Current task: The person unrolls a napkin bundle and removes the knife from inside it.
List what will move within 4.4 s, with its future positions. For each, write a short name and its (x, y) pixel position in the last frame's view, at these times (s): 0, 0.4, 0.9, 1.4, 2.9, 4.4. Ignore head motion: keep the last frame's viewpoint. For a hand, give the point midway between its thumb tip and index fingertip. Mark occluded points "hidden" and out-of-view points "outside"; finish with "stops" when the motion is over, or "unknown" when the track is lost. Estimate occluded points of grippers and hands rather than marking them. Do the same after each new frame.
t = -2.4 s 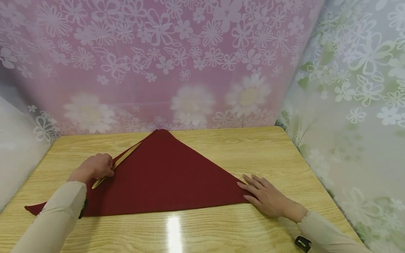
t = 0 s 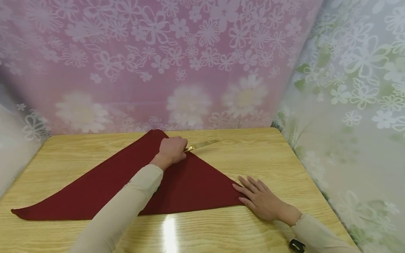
gold knife: (193, 148) (207, 148) (220, 150) stops
left hand: (187, 153) (200, 152) (211, 152) (216, 153) (217, 151) (117, 159)
right hand: (241, 191) (241, 191) (241, 191) (242, 191) (241, 192) (244, 157)

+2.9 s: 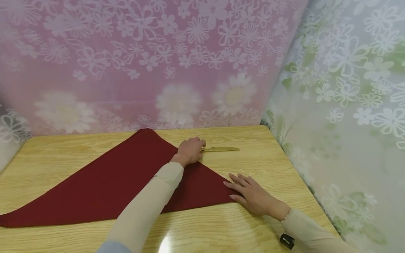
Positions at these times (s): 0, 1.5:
left hand: (208, 149) (104, 160)
right hand: (232, 189) (234, 155)

